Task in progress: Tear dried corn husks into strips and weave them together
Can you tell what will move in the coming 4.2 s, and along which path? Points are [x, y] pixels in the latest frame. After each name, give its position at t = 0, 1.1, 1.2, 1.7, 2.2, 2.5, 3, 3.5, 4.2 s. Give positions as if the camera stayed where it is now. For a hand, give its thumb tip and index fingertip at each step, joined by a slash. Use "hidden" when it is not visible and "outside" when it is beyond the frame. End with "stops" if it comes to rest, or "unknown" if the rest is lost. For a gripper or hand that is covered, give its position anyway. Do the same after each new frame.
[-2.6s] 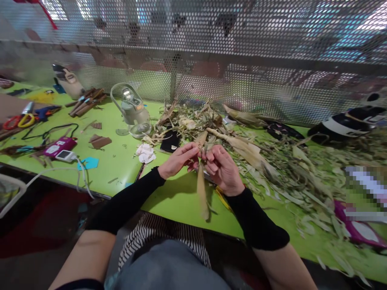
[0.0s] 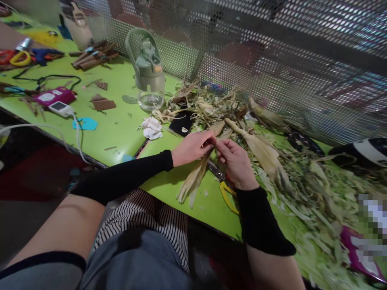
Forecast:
tied bundle of corn husk strips: [200, 171] [199, 171] [200, 171] [201, 165] [206, 166] [205, 167] [207, 171] [191, 151] [189, 154]
scissors with red and yellow handles: [224, 183] [224, 183] [224, 183] [224, 183] [224, 183] [224, 183] [224, 183] [224, 183] [248, 188]
left hand: [212, 145]/[213, 146] [215, 147]/[211, 148] [217, 147]/[213, 145] [211, 130]/[210, 131] [218, 141]/[213, 142] [220, 136]/[215, 139] [226, 152]/[218, 154] [220, 124]/[214, 133] [217, 127]/[212, 132]
right hand: [213, 140]/[217, 147] [213, 140]/[216, 147] [213, 141]/[216, 147] [212, 146]/[213, 148] [241, 137]/[232, 147] [227, 136]/[225, 149] [241, 134]/[236, 147] [261, 136]/[268, 144] [244, 197]/[254, 199]

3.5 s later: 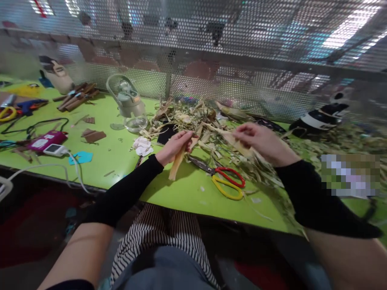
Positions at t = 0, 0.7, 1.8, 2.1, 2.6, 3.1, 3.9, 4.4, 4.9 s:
scissors with red and yellow handles: [218, 174] [232, 174] [217, 173] [215, 174] [213, 175] [213, 175] [217, 178] [214, 179] [214, 179]
left hand: [196, 130]/[194, 138] [194, 133]/[191, 137] [198, 136]/[196, 138] [199, 138]/[196, 139] [199, 139]/[196, 140] [199, 138]/[196, 140] [200, 142]/[198, 138] [196, 146]/[201, 143] [195, 146]/[200, 140]
right hand: [228, 132]/[235, 136] [233, 184]/[241, 183] [219, 173]/[213, 182] [214, 174]/[212, 184] [214, 173]/[210, 185] [214, 173]/[209, 185] [222, 181]/[211, 189] [218, 179]/[213, 193] [218, 177]/[213, 192]

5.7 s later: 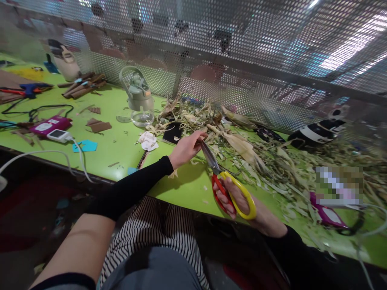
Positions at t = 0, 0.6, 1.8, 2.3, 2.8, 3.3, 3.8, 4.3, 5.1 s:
tied bundle of corn husk strips: [184, 161] [182, 163] [195, 146] [199, 138] [190, 149] [202, 147] [212, 152] [214, 154] [207, 163]
scissors with red and yellow handles: [220, 176] [221, 175] [223, 177] [223, 174] [233, 172] [227, 169] [242, 164] [251, 161] [239, 153]
left hand: [199, 146]/[207, 137] [205, 148]/[206, 137] [205, 144]/[206, 137] [205, 143]/[203, 126] [200, 137]/[200, 128] [196, 130]/[192, 128] [199, 131]/[195, 130] [196, 144]/[196, 143] [223, 164]/[218, 171]
right hand: [220, 174]/[219, 193] [221, 173]/[217, 188] [228, 176]/[221, 191] [231, 174]/[215, 187] [232, 170]/[226, 184] [224, 174]/[234, 178] [237, 165]/[229, 174] [227, 164]/[227, 169] [220, 159]/[227, 160]

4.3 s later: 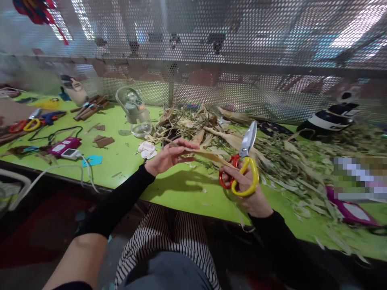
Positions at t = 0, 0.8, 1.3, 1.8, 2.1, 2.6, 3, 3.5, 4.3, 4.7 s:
tied bundle of corn husk strips: [206, 155] [202, 165] [207, 157] [189, 146] [185, 143] [183, 144] [183, 144] [186, 139] [193, 150] [193, 150]
scissors with red and yellow handles: [243, 159] [236, 156] [242, 148] [196, 150] [197, 148] [201, 156] [199, 159] [223, 153] [230, 155] [228, 158]
left hand: [185, 148]/[187, 147] [217, 165]/[214, 172] [217, 154]/[212, 158] [187, 130]/[187, 133] [183, 129]/[184, 130] [180, 128]/[182, 130] [181, 126]/[181, 129] [193, 129]/[197, 135] [205, 142]/[203, 149] [207, 144]/[199, 150]
right hand: [220, 164]/[222, 169] [211, 160]/[222, 160] [217, 153]/[231, 153] [192, 157]/[209, 152] [185, 155]/[204, 151] [191, 161]/[202, 158] [186, 166]/[202, 160] [210, 162]/[233, 151] [218, 165]/[234, 153] [216, 164]/[233, 156]

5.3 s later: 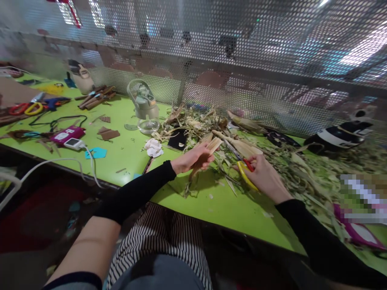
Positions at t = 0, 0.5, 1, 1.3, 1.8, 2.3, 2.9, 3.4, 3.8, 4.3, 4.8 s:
tied bundle of corn husk strips: [204, 157] [204, 151] [216, 146] [215, 147] [215, 149] [213, 150] [213, 151] [213, 152] [211, 152] [214, 153] [212, 151]
scissors with red and yellow handles: [241, 161] [248, 171] stops
left hand: [213, 151]/[217, 150] [212, 145]/[212, 143] [213, 154]/[217, 156] [214, 154]/[217, 155] [217, 159]/[215, 160] [211, 157]/[217, 158] [208, 159]/[212, 160] [211, 154]/[211, 158] [210, 153]/[208, 155] [213, 153]/[211, 153] [215, 156]/[212, 152]
right hand: [231, 162]/[247, 162] [202, 158]/[203, 162] [214, 148]/[220, 151] [217, 148]/[223, 152] [209, 151]/[217, 149] [212, 150]/[216, 155] [213, 151]/[215, 155] [215, 149]/[217, 154] [214, 151]/[215, 152] stops

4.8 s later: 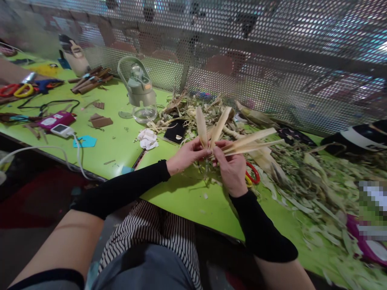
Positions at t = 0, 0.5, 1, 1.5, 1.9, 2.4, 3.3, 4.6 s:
tied bundle of corn husk strips: [212, 145] [216, 143] [216, 146] [214, 154] [201, 142] [205, 146] [213, 152] [219, 146]
left hand: [214, 152]/[212, 146] [210, 150]/[211, 153] [219, 158]/[208, 154] [220, 161]/[214, 154] [204, 143]/[203, 141] [211, 156]/[209, 155] [223, 166]/[218, 149] [217, 144]/[206, 148]
right hand: [211, 144]/[216, 145] [213, 143]/[218, 146] [212, 144]/[216, 149] [212, 143]/[216, 147] [222, 139]/[216, 145] [204, 148]/[206, 144] [213, 143]/[217, 149] [217, 140]/[218, 151]

